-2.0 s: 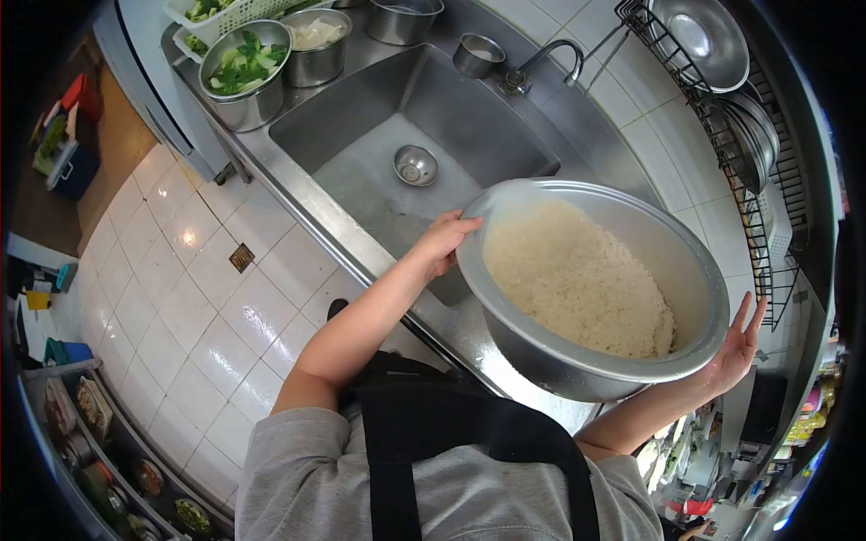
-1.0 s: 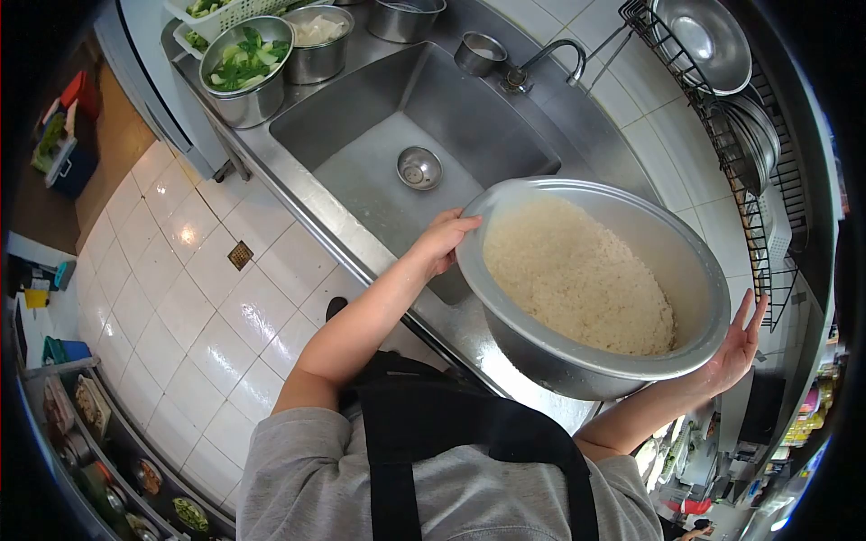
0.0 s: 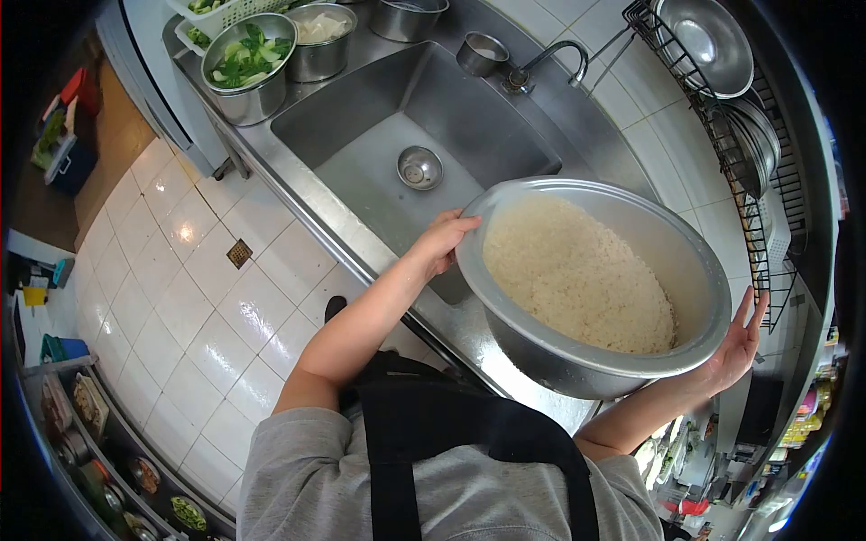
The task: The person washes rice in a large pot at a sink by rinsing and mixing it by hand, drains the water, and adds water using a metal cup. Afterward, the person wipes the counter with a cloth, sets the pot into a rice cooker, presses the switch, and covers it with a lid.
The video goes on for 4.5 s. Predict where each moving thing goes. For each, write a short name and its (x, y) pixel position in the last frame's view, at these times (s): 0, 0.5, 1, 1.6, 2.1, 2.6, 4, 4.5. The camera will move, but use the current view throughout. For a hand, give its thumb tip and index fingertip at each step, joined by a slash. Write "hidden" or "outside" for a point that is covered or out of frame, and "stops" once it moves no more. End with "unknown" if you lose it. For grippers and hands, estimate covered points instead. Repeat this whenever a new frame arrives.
large metal rice pot: (593, 284) (592, 284) (597, 299) (581, 282) (586, 252) stops
metal cup: hidden hidden (679, 242) (679, 242) (661, 333) (676, 51) (482, 118) (487, 108)
left hand: (480, 213)/(485, 215) (481, 213)/(481, 214) (512, 205)/(512, 202) (553, 174)/(552, 169) (557, 114)/(551, 118) (543, 94)/(542, 91) (463, 127)/(461, 135) (468, 116)/(462, 129)
right hand: (753, 320)/(763, 290) (753, 321)/(763, 289) (715, 370)/(723, 348) (641, 359)/(651, 352) (595, 402)/(588, 409) (643, 323)/(632, 342) (537, 99)/(540, 98) (530, 89)/(527, 87)

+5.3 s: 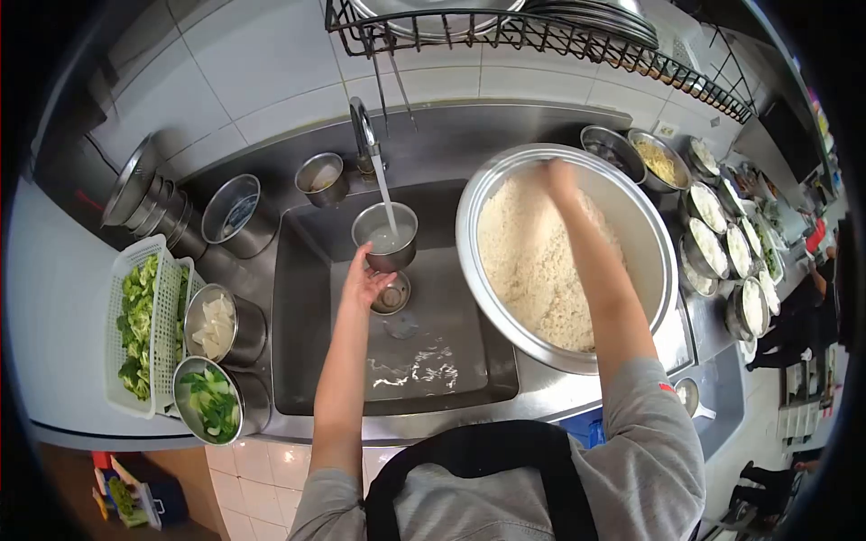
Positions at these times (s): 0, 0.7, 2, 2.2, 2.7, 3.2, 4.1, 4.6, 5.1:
metal cup: (386, 235) (378, 229) (382, 219) (380, 221) (385, 219) (377, 221) (390, 204) (492, 149) (436, 177)
left hand: (369, 239)/(372, 246) (364, 233)/(365, 242) (364, 225)/(366, 235) (363, 228)/(366, 235) (368, 225)/(369, 232) (356, 227)/(359, 232) (372, 206)/(371, 215) (496, 170)/(448, 124) (436, 211)/(389, 176)
right hand: (539, 160)/(545, 160) (512, 158)/(514, 162) (521, 232)/(518, 233) (571, 184)/(572, 188) (491, 279)/(488, 278) (570, 251)/(571, 247) (558, 298)/(562, 296) (493, 253)/(488, 245) (622, 224)/(617, 210)

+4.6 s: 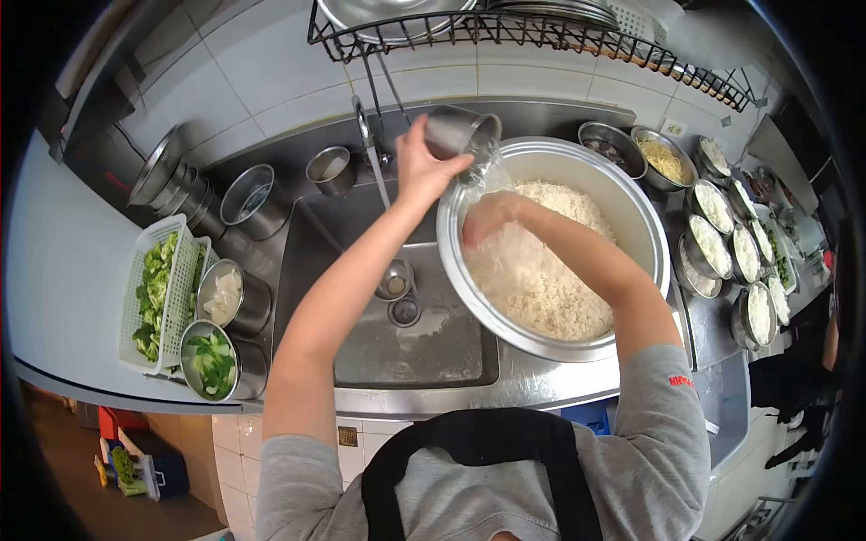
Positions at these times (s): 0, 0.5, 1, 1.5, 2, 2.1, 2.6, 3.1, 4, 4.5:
metal cup: (461, 137) (407, 162) (399, 227) (392, 223) (386, 228) (389, 228) (396, 233) (398, 234) (393, 230) (393, 227)
left hand: (466, 156)/(423, 116) (406, 192)/(367, 161) (389, 225)/(401, 234) (383, 223)/(391, 229) (379, 228)/(385, 234) (380, 229)/(386, 235) (388, 235)/(391, 241) (390, 235)/(393, 243) (385, 232)/(388, 236) (386, 229)/(391, 235)
right hand: (473, 237)/(471, 231) (612, 215)/(609, 202) (618, 262)/(627, 251) (603, 261)/(608, 244) (621, 251)/(627, 249) (626, 247)/(634, 250) (640, 261)/(660, 233) (653, 237)/(649, 232) (628, 307)/(632, 298) (632, 308)/(641, 291)

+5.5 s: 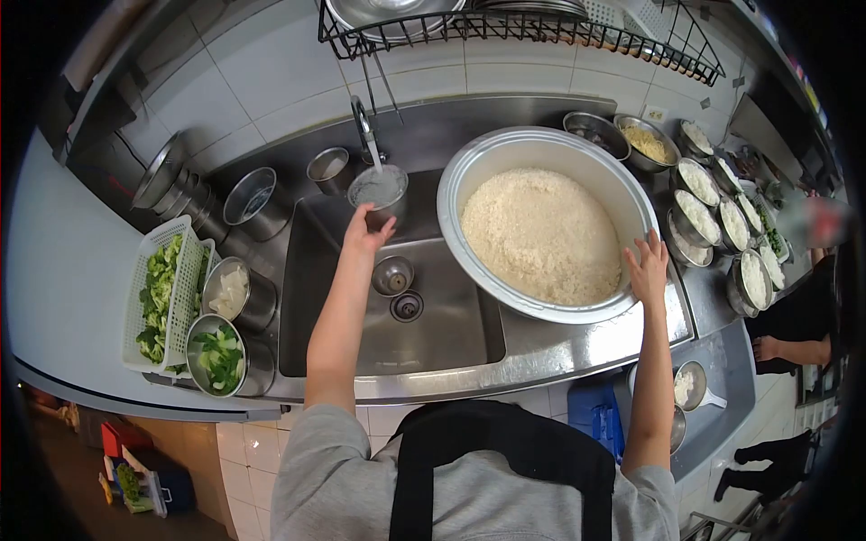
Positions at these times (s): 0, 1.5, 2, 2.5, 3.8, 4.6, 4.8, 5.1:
metal cup: (379, 193) (476, 145) (567, 231) (363, 190) (398, 228) (393, 221) stops
left hand: (371, 199)/(376, 206) (460, 160)/(444, 148) (536, 251)/(548, 196) (362, 204)/(352, 206) (390, 226)/(395, 233) stops
right hand: (629, 248)/(641, 236) (631, 249)/(641, 241) (635, 248)/(641, 242) (616, 242)/(615, 229) (612, 249)/(608, 244) (609, 255)/(605, 251) stops

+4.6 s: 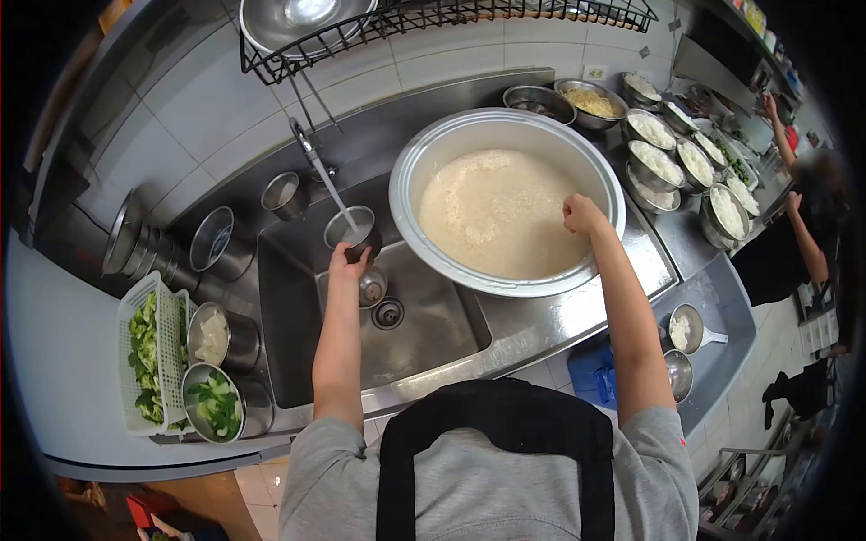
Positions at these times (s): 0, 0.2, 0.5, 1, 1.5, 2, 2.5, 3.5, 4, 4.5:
metal cup: (353, 233) (354, 230) (354, 231) (344, 219) (337, 205) (334, 202) (334, 199) (333, 209) (340, 189) (406, 140)
left hand: (349, 236)/(354, 238) (352, 235)/(355, 238) (350, 233)/(355, 238) (341, 223)/(346, 230) (334, 210)/(341, 219) (331, 207)/(340, 220) (327, 204)/(337, 212) (328, 216)/(337, 225) (335, 198)/(339, 205) (411, 164)/(367, 140)

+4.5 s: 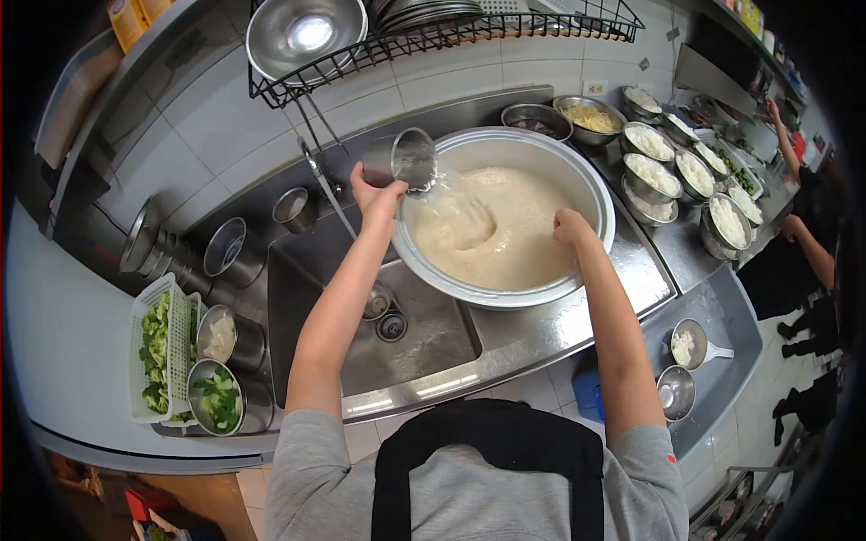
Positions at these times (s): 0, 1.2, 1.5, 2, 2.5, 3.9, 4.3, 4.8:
large metal rice pot: (502, 216) (502, 216) (502, 216) (502, 216) (497, 222) (525, 220) stops
metal cup: (399, 160) (363, 256) (370, 265) (362, 262) (353, 259) stops
left hand: (403, 181)/(364, 160) (355, 259)/(365, 260) (360, 264)/(369, 265) (356, 266)/(364, 267) (347, 265)/(351, 267) (355, 252)/(356, 253) (354, 256)/(357, 256) (351, 263)/(352, 263)
right hand: (558, 230)/(558, 225) (553, 238)/(559, 232) (555, 240)/(557, 233) (555, 231)/(560, 229) (588, 182)/(598, 182) (430, 273)/(434, 262) (448, 227)/(452, 227) (509, 157)/(516, 157)

